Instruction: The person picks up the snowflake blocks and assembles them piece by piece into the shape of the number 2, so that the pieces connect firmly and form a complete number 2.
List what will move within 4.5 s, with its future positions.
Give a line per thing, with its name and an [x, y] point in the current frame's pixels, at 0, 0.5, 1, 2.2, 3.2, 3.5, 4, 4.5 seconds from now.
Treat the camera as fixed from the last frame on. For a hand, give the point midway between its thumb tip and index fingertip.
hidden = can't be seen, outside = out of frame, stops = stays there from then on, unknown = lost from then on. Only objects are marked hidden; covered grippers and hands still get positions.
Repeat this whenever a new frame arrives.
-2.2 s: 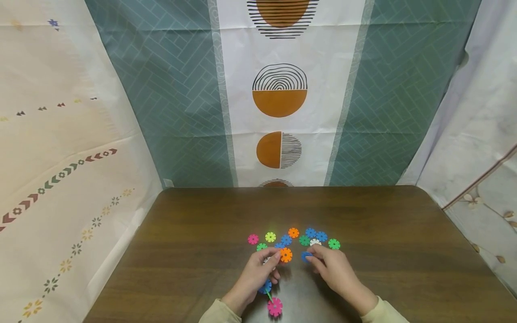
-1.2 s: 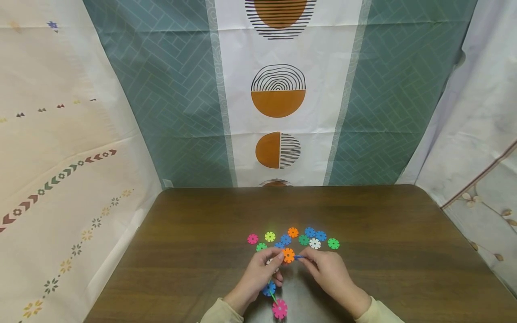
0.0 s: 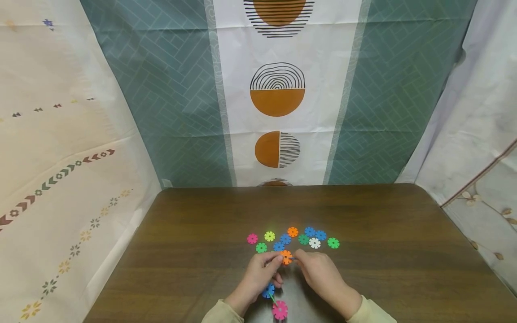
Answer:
white snowflake block: [314, 242] [314, 242] [314, 242] [316, 250] [298, 260] stops
right hand: [293, 262] [288, 261] [293, 255] [312, 253] [294, 259] [292, 262] [291, 264] [289, 260]

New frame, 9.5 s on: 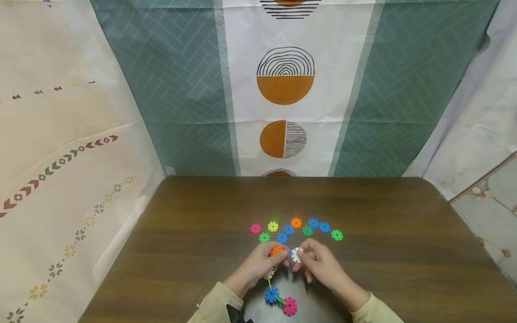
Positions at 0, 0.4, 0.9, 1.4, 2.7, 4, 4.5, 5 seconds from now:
white snowflake block: [296, 255] [299, 251] [297, 255] [298, 256] [295, 258] [281, 249] stops
green snowflake block: [276, 244] [276, 244] [276, 244] [276, 244] [276, 244] hidden [289, 253] [290, 255]
left hand: [286, 254] [287, 254] [288, 256] [289, 258] [290, 260] [275, 251] stops
right hand: [296, 255] [297, 252] [294, 257] [294, 261] [291, 262] [286, 262] [288, 254] [287, 256]

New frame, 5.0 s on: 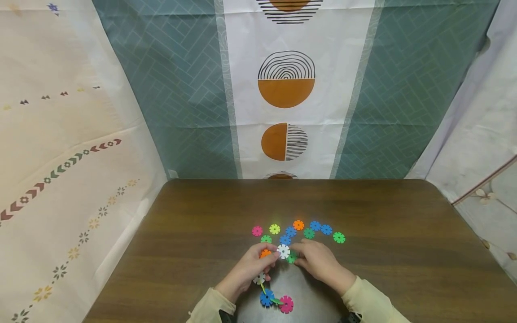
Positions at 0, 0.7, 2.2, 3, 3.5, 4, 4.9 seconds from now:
green snowflake block: [292, 257] [297, 264] [302, 255] [300, 256] [300, 252] [299, 253] [297, 255]
right hand: [289, 258] [295, 263] [300, 258] [300, 260] stops

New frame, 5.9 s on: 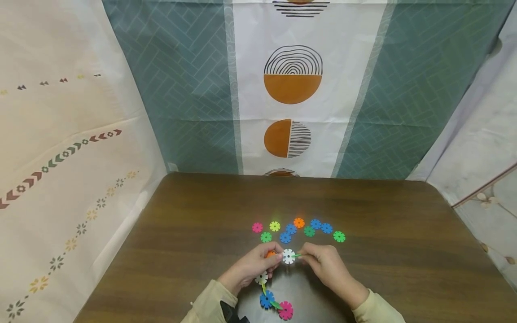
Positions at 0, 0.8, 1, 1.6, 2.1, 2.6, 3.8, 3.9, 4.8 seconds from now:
blue snowflake block: [285, 238] [285, 238] [285, 238] [285, 238] [286, 238] [293, 246] [305, 253] stops
right hand: [296, 259] [294, 261] [294, 258] [292, 241] [282, 240] [288, 247] [302, 250] stops

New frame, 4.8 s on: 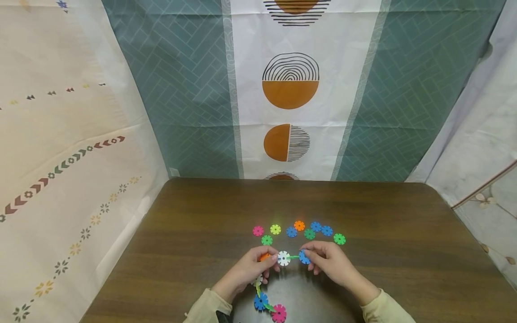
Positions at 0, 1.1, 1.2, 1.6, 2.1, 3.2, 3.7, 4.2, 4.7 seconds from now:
green snowflake block: [340, 239] [340, 239] [340, 239] [340, 239] hidden [341, 242] [339, 245] [331, 247] [324, 249]
right hand: [300, 253] [297, 256] [297, 256] [297, 256] [313, 241] [339, 242] [337, 244] [328, 248] [321, 250]

